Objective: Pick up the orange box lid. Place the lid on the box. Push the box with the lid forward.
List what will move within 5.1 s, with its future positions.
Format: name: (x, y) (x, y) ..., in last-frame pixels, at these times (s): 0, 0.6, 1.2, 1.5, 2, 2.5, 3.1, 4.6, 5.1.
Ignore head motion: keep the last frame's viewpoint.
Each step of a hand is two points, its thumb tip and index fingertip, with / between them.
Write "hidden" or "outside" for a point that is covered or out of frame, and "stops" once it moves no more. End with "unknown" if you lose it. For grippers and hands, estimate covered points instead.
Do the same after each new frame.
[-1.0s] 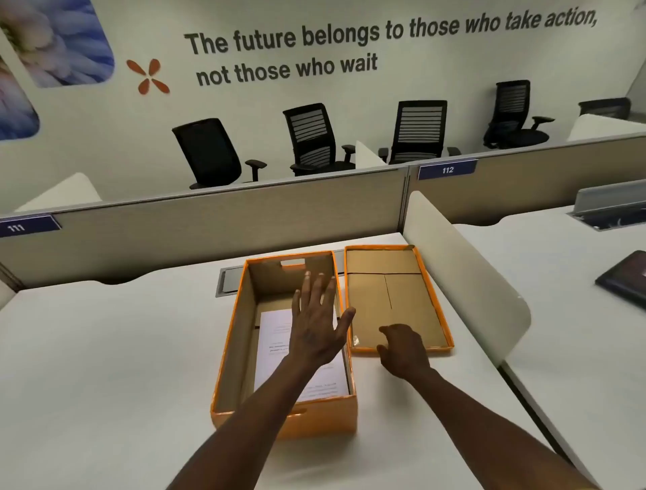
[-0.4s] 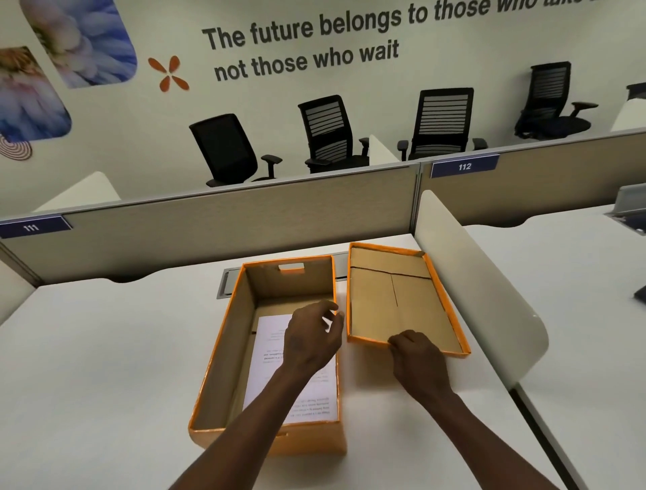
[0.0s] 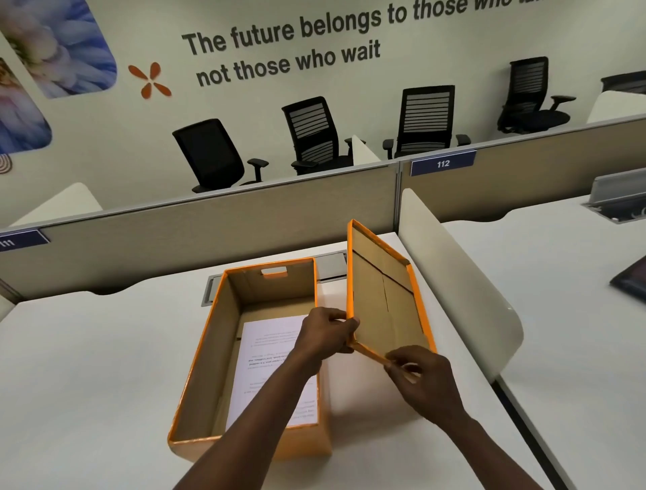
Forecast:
orange box lid: (389, 296) (388, 271) (325, 208) (269, 267) (249, 342) (255, 343) (258, 336) (251, 339) (137, 335)
orange cardboard box: (257, 359) (257, 359) (257, 359) (257, 359) (257, 359) (257, 359) (257, 359) (245, 452) (121, 446)
left hand: (356, 320)/(348, 318) (375, 323)/(360, 298) (249, 268)/(250, 252) (193, 319)/(202, 307) (194, 381)/(189, 357) (197, 363)/(187, 351) (209, 361)/(187, 339) (190, 401)/(186, 366) (49, 414)/(66, 370)
right hand: (388, 367)/(388, 356) (365, 262)/(379, 254) (342, 226)/(358, 191) (317, 269)/(332, 241) (292, 353)/(306, 329) (293, 347)/(312, 320) (289, 340)/(308, 315) (297, 368)/(310, 348) (178, 361)/(197, 337)

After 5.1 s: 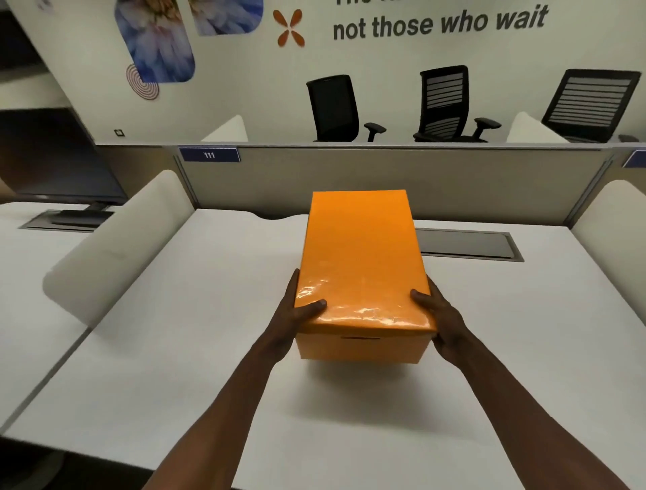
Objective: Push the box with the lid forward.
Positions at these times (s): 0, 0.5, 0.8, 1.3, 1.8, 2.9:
orange box lid: (362, 258) (283, 248) (283, 244) (226, 228) (174, 215) (157, 220)
orange cardboard box: (362, 347) (275, 322) (272, 316) (215, 296) (161, 278) (146, 282)
left hand: (325, 301)/(309, 270) (245, 279)/(245, 257) (241, 274)/(244, 253) (181, 254)/(187, 236) (129, 237)/(137, 224) (116, 250)/(114, 245)
right hand: (408, 290)/(412, 275) (324, 275)/(334, 265) (321, 272)/(332, 262) (267, 253)/(281, 245) (208, 236)/(221, 230) (169, 241)/(196, 226)

